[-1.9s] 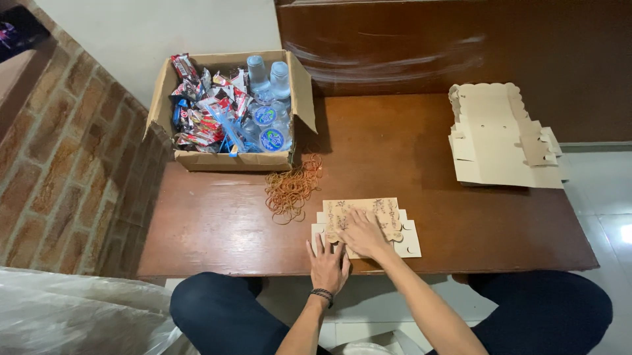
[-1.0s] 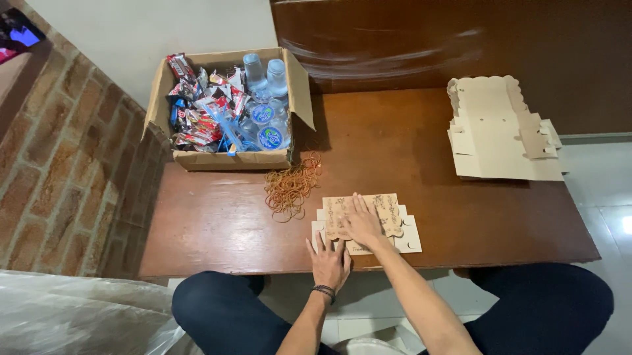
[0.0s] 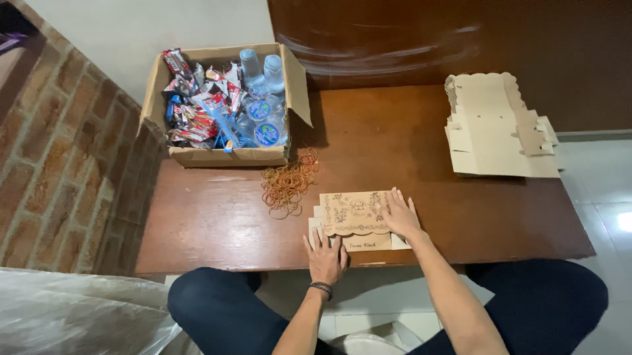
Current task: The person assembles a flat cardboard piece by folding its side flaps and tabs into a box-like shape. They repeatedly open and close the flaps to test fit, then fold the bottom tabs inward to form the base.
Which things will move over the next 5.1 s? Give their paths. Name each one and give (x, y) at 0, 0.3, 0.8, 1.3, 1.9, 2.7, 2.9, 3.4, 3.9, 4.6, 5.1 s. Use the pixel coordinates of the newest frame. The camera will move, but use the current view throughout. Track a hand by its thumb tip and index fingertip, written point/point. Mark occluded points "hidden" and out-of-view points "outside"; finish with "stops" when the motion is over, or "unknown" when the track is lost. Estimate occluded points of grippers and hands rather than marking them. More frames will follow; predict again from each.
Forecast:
brown cardboard snack box blank: (362, 222) (362, 221) (362, 221) (362, 213) (358, 204) stops
left hand: (343, 248)/(340, 236) (342, 249)/(340, 237) (343, 251)/(335, 223) (343, 249)/(335, 223) (343, 251)/(336, 224) (340, 257)/(331, 221) (345, 253)/(333, 223) (334, 247)/(332, 246) (352, 249)/(338, 243) (342, 241)/(333, 239) (384, 259)/(377, 244)
right hand: (379, 209)/(386, 192) (388, 227)/(407, 201) (345, 251)/(351, 254) (344, 210)/(345, 189) (355, 210)/(361, 194) (379, 250)/(389, 226) (380, 241)/(396, 220) (378, 246)/(379, 245) (376, 250)/(378, 249) (379, 248)/(383, 247) (384, 239)/(386, 242)

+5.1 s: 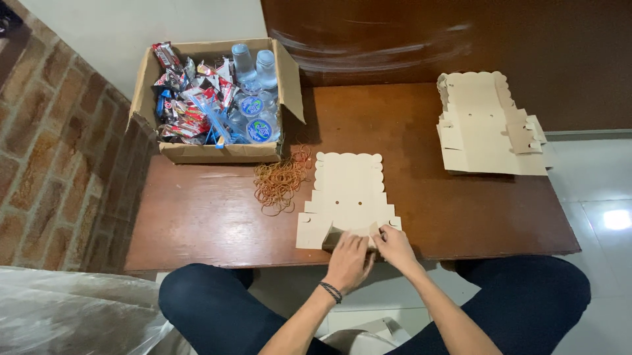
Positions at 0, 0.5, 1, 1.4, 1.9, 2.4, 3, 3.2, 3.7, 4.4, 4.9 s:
left hand: (375, 255)/(368, 240) (374, 252)/(366, 241) (373, 248)/(369, 250) (373, 246)/(368, 253) (367, 242)/(365, 246) (367, 242)/(365, 243) (374, 246)/(370, 236) (374, 252)/(374, 238) (368, 260)/(375, 232) (377, 249)/(377, 227) (369, 300)/(361, 305)
right hand: (375, 236)/(377, 238) (389, 245)/(404, 235) (386, 244)/(383, 245) (375, 244)/(375, 250) (373, 240)/(373, 246) (370, 240)/(368, 245) (377, 244)/(369, 248) (376, 238)/(370, 238) (380, 241)/(378, 237) (383, 238)/(388, 243) (380, 236)/(386, 243)

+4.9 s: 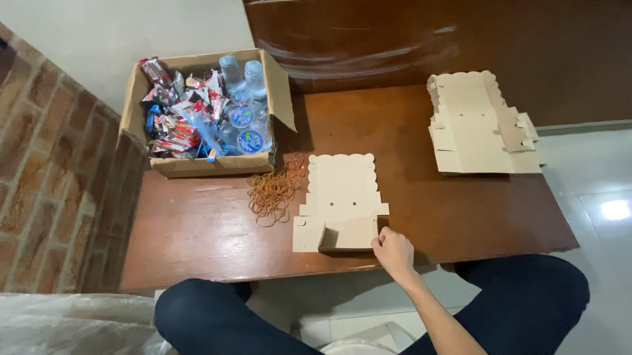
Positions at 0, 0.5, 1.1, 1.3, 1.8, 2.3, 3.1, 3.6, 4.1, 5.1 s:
left hand: (366, 307)/(359, 314) (311, 345)/outside (326, 245)/(310, 230) (326, 240)/(312, 234) (321, 236)/(315, 234) (311, 237)/(298, 235) (318, 243)/(323, 246) (329, 244)/(332, 254) (325, 244)/(327, 254) (328, 245)/(331, 249)
right hand: (376, 240)/(383, 246) (382, 236)/(387, 244) (361, 235)/(368, 223) (335, 251)/(335, 231) (339, 252)/(332, 249) (345, 248)/(338, 245) (332, 251)/(337, 247) stops

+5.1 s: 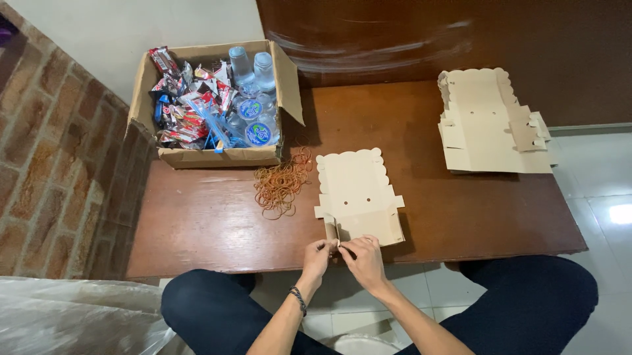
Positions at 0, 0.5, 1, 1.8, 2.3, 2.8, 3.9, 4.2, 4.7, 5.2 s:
left hand: (335, 241)/(338, 245) (338, 241)/(342, 244) (334, 244)/(340, 245) (339, 241)/(342, 252) (342, 246)/(344, 252) (343, 253)/(350, 236) (343, 243)/(347, 250) (339, 239)/(336, 254) (333, 249)/(327, 261) (335, 250)/(327, 259)
right hand: (339, 247)/(340, 245) (339, 248)/(339, 243) (339, 248)/(340, 241) (348, 253)/(345, 236) (348, 251)/(344, 234) (347, 254)/(344, 235) (350, 252)/(343, 249) (350, 254)/(340, 250) (338, 264)/(340, 256) (376, 226)/(412, 209)

